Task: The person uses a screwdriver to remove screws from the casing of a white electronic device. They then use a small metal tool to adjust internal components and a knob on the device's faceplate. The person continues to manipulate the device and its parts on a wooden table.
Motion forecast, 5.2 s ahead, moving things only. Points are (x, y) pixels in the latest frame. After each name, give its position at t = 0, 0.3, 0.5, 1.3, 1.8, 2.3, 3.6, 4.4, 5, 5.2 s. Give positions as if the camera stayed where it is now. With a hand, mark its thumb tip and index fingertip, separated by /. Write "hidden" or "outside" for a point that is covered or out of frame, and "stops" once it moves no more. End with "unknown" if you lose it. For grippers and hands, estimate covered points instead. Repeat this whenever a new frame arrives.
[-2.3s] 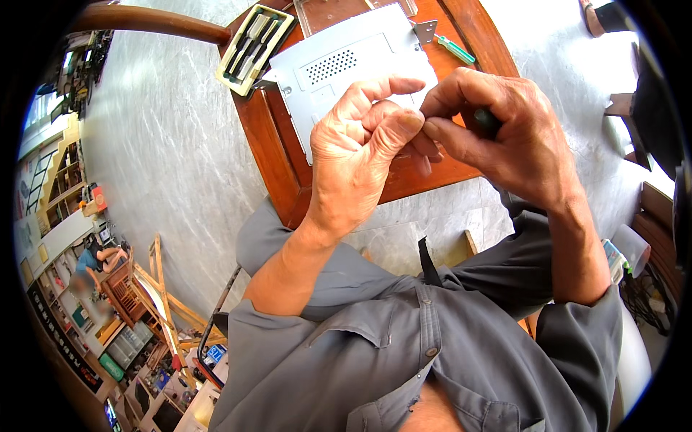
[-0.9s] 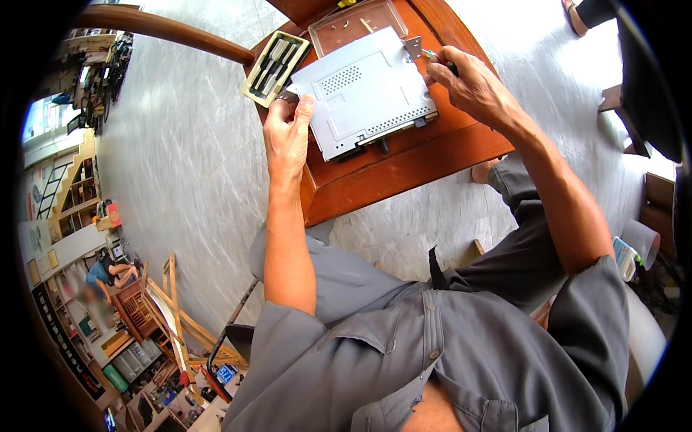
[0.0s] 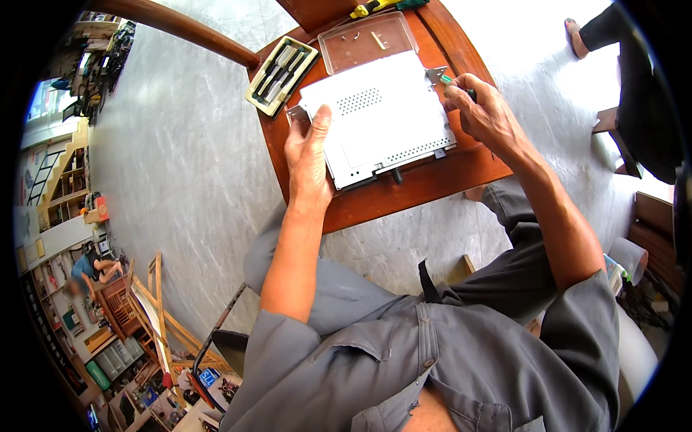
silver-white metal car stereo unit: (376, 119) (374, 119) (376, 106) (382, 133) (373, 140) (370, 133) (367, 115) (373, 115) (379, 108) (376, 103)
screwdriver with dark green and black handle: (471, 95) (473, 89) (470, 87) (470, 127) (461, 136) (459, 135) (490, 72) (485, 61) (472, 88) (468, 96)
left hand: (324, 110)/(320, 103) (319, 115)/(327, 105) (303, 108)/(342, 98) (315, 103)/(377, 94) (309, 103)/(375, 91) (283, 111)/(333, 83) (331, 165)/(277, 114) (323, 139)/(304, 106) (330, 127)/(314, 106) (321, 118)/(315, 109)
right hand: (449, 86)/(452, 100) (452, 82)/(449, 94) (445, 74)/(437, 86) (432, 112)/(428, 105) (418, 121)/(418, 112) (423, 116)/(423, 106) (460, 57)/(449, 47) (463, 39)/(449, 54) (441, 39)/(432, 44) (438, 40)/(428, 38)

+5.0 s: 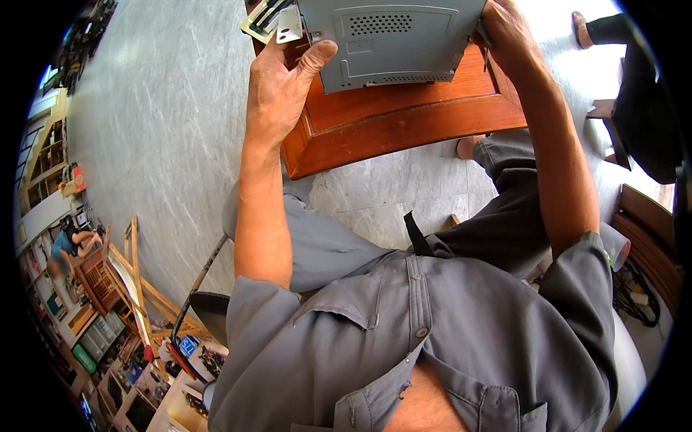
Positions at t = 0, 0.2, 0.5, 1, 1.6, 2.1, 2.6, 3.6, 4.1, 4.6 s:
silver-white metal car stereo unit: (389, 39) (385, 35) (377, 31) (381, 35) (392, 110) (381, 93) (366, 79) (385, 76) (360, 48) (386, 25)
screwdriver with dark green and black handle: (483, 37) (478, 44) (468, 39) (476, 41) (492, 50) (501, 52) (492, 31) (453, 40) (447, 47) (447, 48)
left hand: (338, 47)/(318, 34) (328, 39)/(317, 38) (306, 30)/(315, 35) (307, 53)/(321, 74) (305, 101)/(331, 92) (299, 102)/(325, 90) (292, 94)/(291, 66) (315, 82)/(287, 39) (293, 79)/(293, 26) (400, 104)/(354, 47)
right hand: outside outside (445, 19)/outside outside (458, 31)/(447, 31) (469, 30)/(459, 26) (465, 14)/(457, 21) (424, 29)/(420, 38) (418, 36)/(417, 44) (409, 49)/(408, 51)

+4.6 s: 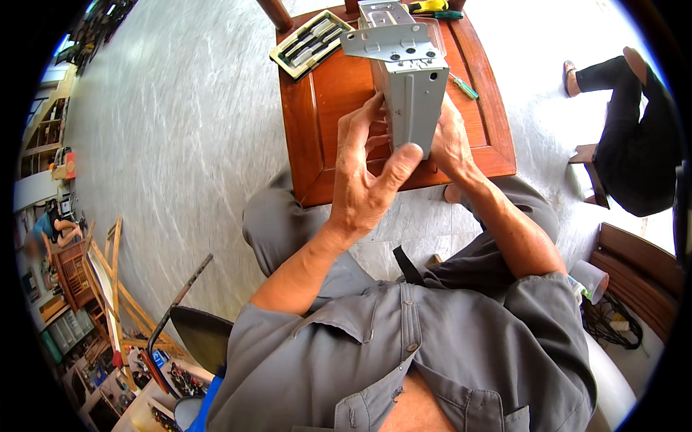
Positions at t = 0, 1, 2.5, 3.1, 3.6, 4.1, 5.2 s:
silver-white metal car stereo unit: (407, 78) (365, 71) (372, 107) (349, 95) (391, 116) (429, 117) (429, 112)
screwdriver with dark green and black handle: (453, 103) (455, 108) (495, 121) (528, 79) (513, 71) (492, 116) hidden
left hand: (415, 151)/(380, 95) (364, 108)/(323, 79) (358, 145)/(324, 107) (286, 96)/(322, 81) (337, 123)/(375, 113) (364, 137)/(396, 124) (355, 119)/(401, 127)
right hand: (420, 100)/(418, 101) (423, 98)/(424, 105) (457, 120)/(460, 122) (502, 60)/(489, 66) (488, 48)/(479, 62) (494, 36)/(474, 41) (493, 26)/(469, 24)

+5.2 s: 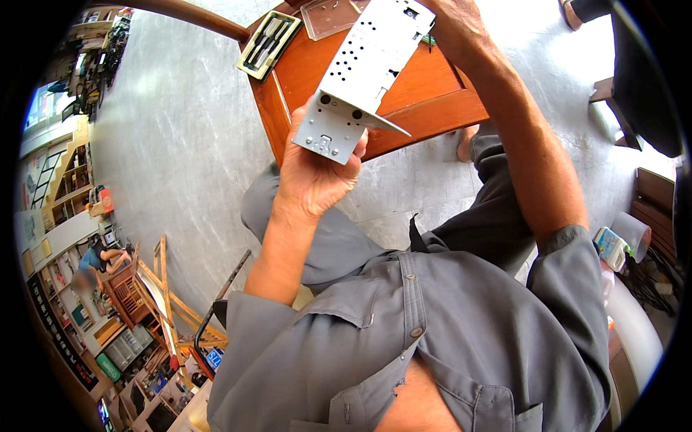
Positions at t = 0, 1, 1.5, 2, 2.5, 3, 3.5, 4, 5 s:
silver-white metal car stereo unit: (365, 73) (353, 51) (345, 63) (355, 82) (369, 94) (364, 94) (357, 93) (359, 81) (376, 84)
screwdriver with dark green and black handle: hidden (445, 10) (444, 25) (455, 38) (458, 47) (455, 48) (448, 50) (448, 34) (456, 29)
left hand: (305, 102)/(349, 96) (249, 58)/(291, 64) (233, 119)/(272, 52) (296, 147)/(282, 69) (323, 181)/(289, 81) (308, 174)/(283, 77) (300, 165)/(279, 76) (328, 145)/(276, 74) (380, 141)/(296, 66)
right hand: outside outside (412, 5)/(401, 15) (423, 18)/(409, 31) (429, 29)/(414, 35) (425, 28)/(411, 38) (417, 29)/(405, 40) (417, 18)/(403, 27) (426, 15)/(414, 27)

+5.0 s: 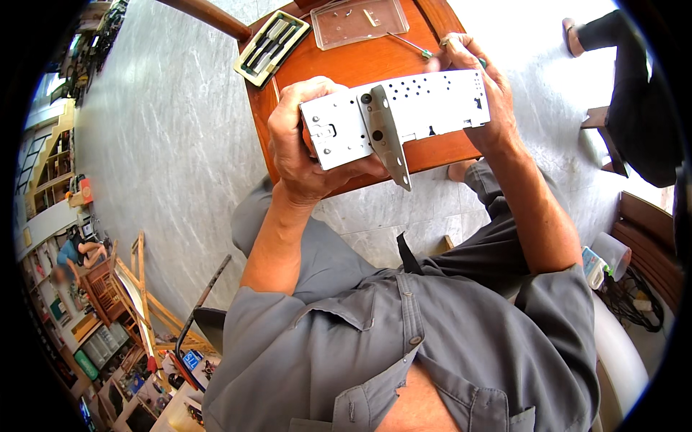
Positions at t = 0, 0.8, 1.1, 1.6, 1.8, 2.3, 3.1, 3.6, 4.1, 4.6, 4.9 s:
silver-white metal car stereo unit: (396, 114) (378, 105) (372, 99) (361, 83) (360, 77) (355, 91) (314, 83) (309, 97) (304, 105) (301, 110) (315, 108)
screwdriver with dark green and black handle: (482, 64) (478, 71) (477, 73) (460, 49) (458, 41) (450, 22) (448, 50) (441, 81) (438, 92) (441, 93) (453, 81)
small metal screw: hidden hidden hidden hidden hidden hidden (398, 39) (375, 81) (368, 97) (367, 97) (367, 87)
left hand: (393, 176)/(317, 89) (384, 145)/(300, 64) (376, 137)/(293, 55) (353, 111)/(275, 53) (345, 100)/(277, 50) (291, 64)/(283, 57) (216, 73)/(262, 45) (232, 66)/(275, 33) (241, 66)/(283, 39) (238, 66)/(277, 36) (243, 56)/(276, 35)
right hand: (456, 45)/(437, 53) (452, 48)/(435, 53) (448, 47)/(431, 55) (436, 30)/(418, 38) (434, 21)/(419, 33) (423, 5)/(413, 17) (413, 33)/(397, 62) (387, 73)/(380, 82) (384, 95)/(374, 99) (381, 97)/(372, 93) (380, 90)/(373, 77)

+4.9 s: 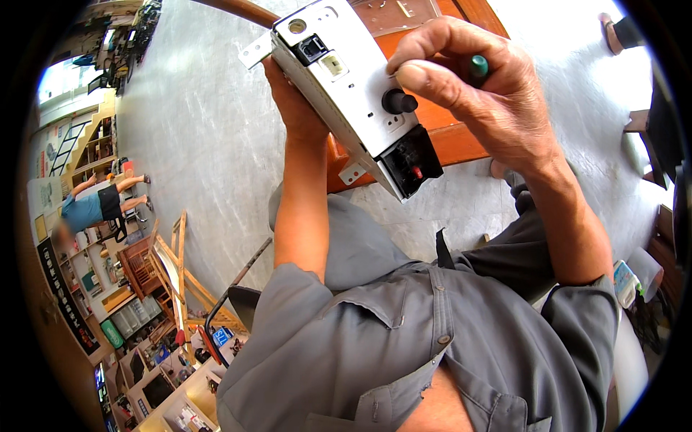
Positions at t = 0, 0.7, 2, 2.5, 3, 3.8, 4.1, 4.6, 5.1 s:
silver-white metal car stereo unit: (353, 97) (361, 93) (354, 93) (353, 88) (353, 90) (354, 90) (350, 83) (353, 70) (351, 59)
screwdriver with dark green and black handle: (477, 68) (467, 62) (459, 92) (451, 95) (465, 78) (456, 69) (466, 49) (436, 67) (441, 56)
left hand: (280, 47)/(310, 28) (258, 58)/(303, 30) (250, 65)/(293, 33) (246, 64)/(289, 33) (249, 64)/(290, 32) (246, 72)/(284, 37) (240, 68)/(281, 34) (240, 77)/(285, 35) (237, 93)/(278, 37)
right hand: (402, 78)/(398, 65) (407, 81)/(401, 76) (408, 84)/(414, 69) (411, 81)/(413, 68) (414, 78)/(416, 66) (406, 75)/(414, 71) (406, 49)/(416, 43) (390, 94)/(410, 45) (402, 87)/(407, 32)

